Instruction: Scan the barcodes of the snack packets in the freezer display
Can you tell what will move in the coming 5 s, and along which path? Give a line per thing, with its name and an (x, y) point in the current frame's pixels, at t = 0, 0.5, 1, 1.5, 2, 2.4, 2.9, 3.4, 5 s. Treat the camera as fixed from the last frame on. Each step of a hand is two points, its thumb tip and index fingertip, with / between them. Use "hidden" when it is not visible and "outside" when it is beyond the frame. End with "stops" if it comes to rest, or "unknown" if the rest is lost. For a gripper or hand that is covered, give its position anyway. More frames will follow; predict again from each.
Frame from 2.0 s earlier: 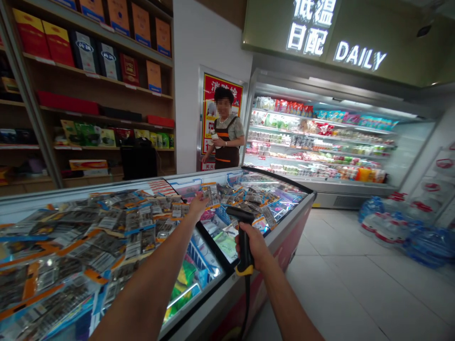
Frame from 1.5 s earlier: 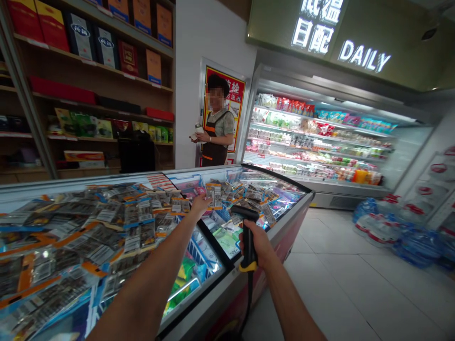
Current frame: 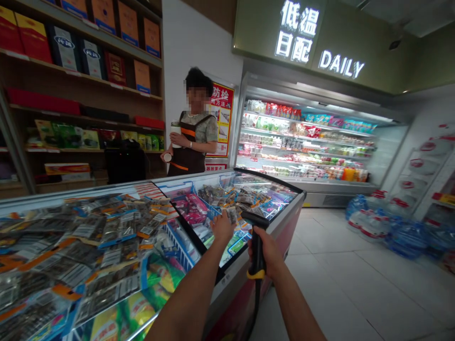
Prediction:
black and yellow barcode scanner: (257, 244) (247, 238) (251, 238) (249, 237) (252, 237) (266, 237) (267, 244) (252, 238) (253, 235)
clear snack packet: (231, 217) (223, 207) (216, 206) hidden hidden hidden hidden hidden hidden
clear snack packet: hidden hidden hidden hidden hidden (221, 205) (233, 211) (224, 211) hidden
left hand: (235, 223)/(225, 210) (225, 220)/(222, 208) (218, 216)/(212, 203) (168, 225)/(169, 221) (106, 187)/(77, 179) (223, 210)/(216, 197) (231, 218)/(228, 209) (219, 220)/(222, 216) (125, 213)/(126, 202)
right hand: (254, 225)/(250, 232) (247, 219)/(241, 226) (249, 220)/(245, 228) (248, 219)/(244, 226) (251, 221)/(247, 228) (265, 221)/(262, 228) (266, 226)/(262, 233) (251, 221)/(248, 229) (253, 219)/(249, 225)

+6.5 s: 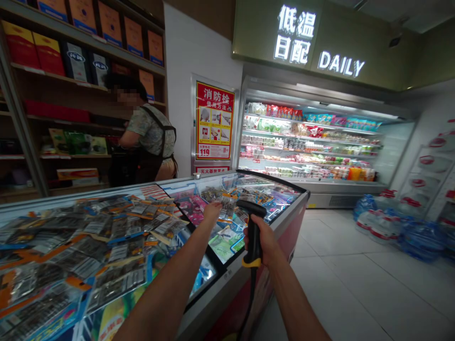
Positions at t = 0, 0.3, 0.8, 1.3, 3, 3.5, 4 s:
black and yellow barcode scanner: (252, 233) (239, 226) (245, 218) (260, 221) (240, 221) (244, 221) (245, 219)
clear snack packet: hidden hidden (143, 205) (208, 197) (221, 209) (198, 198) hidden
right hand: (251, 214)/(247, 222) (238, 209)/(235, 216) (244, 205)/(242, 212) (258, 207)/(255, 213) (239, 205)/(234, 212) (243, 205)/(239, 211) (244, 205)/(241, 210)

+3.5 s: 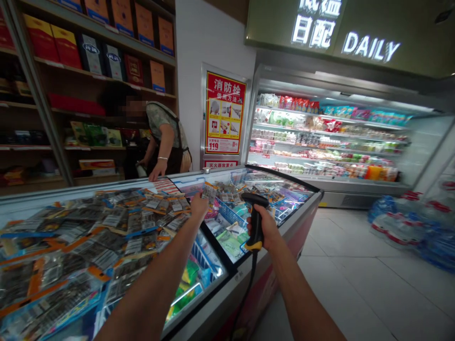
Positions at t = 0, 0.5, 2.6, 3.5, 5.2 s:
black and yellow barcode scanner: (255, 222) (256, 219) (251, 217) (267, 216) (255, 228)
left hand: (206, 200)/(206, 195) (163, 193)/(157, 188) unknown
right hand: (255, 205)/(250, 211) (256, 205)/(252, 211) (249, 201)/(245, 208) (267, 203)/(264, 209) (253, 210)/(249, 218)

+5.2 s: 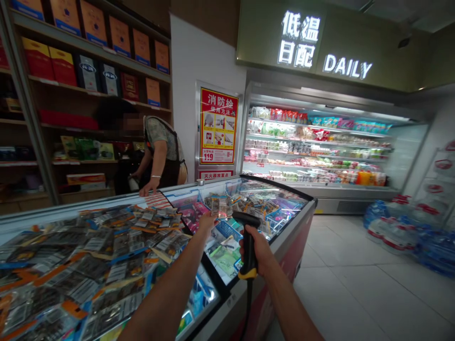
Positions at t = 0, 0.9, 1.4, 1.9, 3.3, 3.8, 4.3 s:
black and yellow barcode scanner: (248, 244) (242, 242) (240, 238) (268, 236) (244, 246) (244, 240) (262, 235)
left hand: (219, 215)/(219, 212) (211, 221)/(211, 206) (161, 210)/(160, 201) (184, 203)/(181, 195) (212, 215)/(212, 208) unknown
right hand: (246, 226)/(242, 234) (239, 222)/(235, 231) (239, 219)/(235, 227) (266, 220)/(263, 227) (239, 226)/(236, 234) (242, 221)/(239, 229) (260, 219)/(257, 226)

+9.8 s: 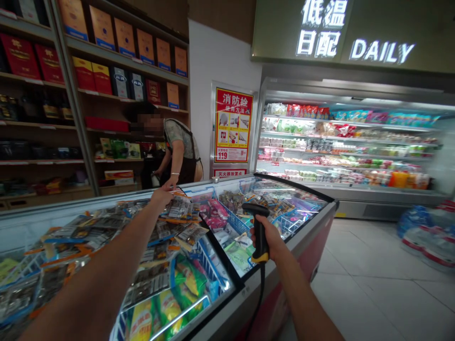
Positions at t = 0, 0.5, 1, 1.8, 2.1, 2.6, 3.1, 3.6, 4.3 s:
black and yellow barcode scanner: (259, 232) (270, 234) (271, 234) (260, 234) (260, 231) (272, 230) (284, 231) (271, 214) (255, 222)
clear snack packet: hidden (214, 194) (243, 219) (236, 221) (233, 215) hidden hidden hidden hidden
clear snack packet: hidden hidden hidden hidden hidden hidden (240, 198) (247, 213) (239, 205)
right hand: (256, 215)/(252, 222) (269, 218)/(265, 224) (270, 219)/(266, 225) (258, 217)/(254, 224) (258, 214)/(254, 221) (270, 215)/(266, 221) (283, 217)/(281, 223) (273, 203)/(269, 209) (258, 210)/(253, 215)

